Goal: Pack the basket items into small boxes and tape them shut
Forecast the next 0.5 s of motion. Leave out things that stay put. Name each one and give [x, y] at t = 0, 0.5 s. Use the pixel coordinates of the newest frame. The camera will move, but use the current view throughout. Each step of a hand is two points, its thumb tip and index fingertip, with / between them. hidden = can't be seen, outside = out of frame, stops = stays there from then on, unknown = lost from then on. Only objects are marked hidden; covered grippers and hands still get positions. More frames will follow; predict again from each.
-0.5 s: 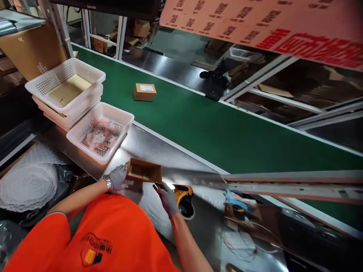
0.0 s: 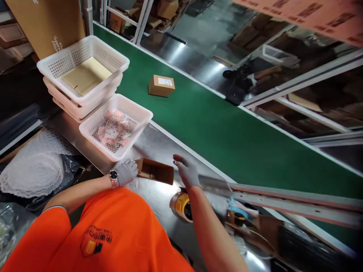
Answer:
small brown cardboard box: [155, 172] [148, 169]
left hand: [135, 172]/[134, 172] [121, 175]/[119, 176]
right hand: [174, 162]/[171, 155] [137, 147]/[130, 142]

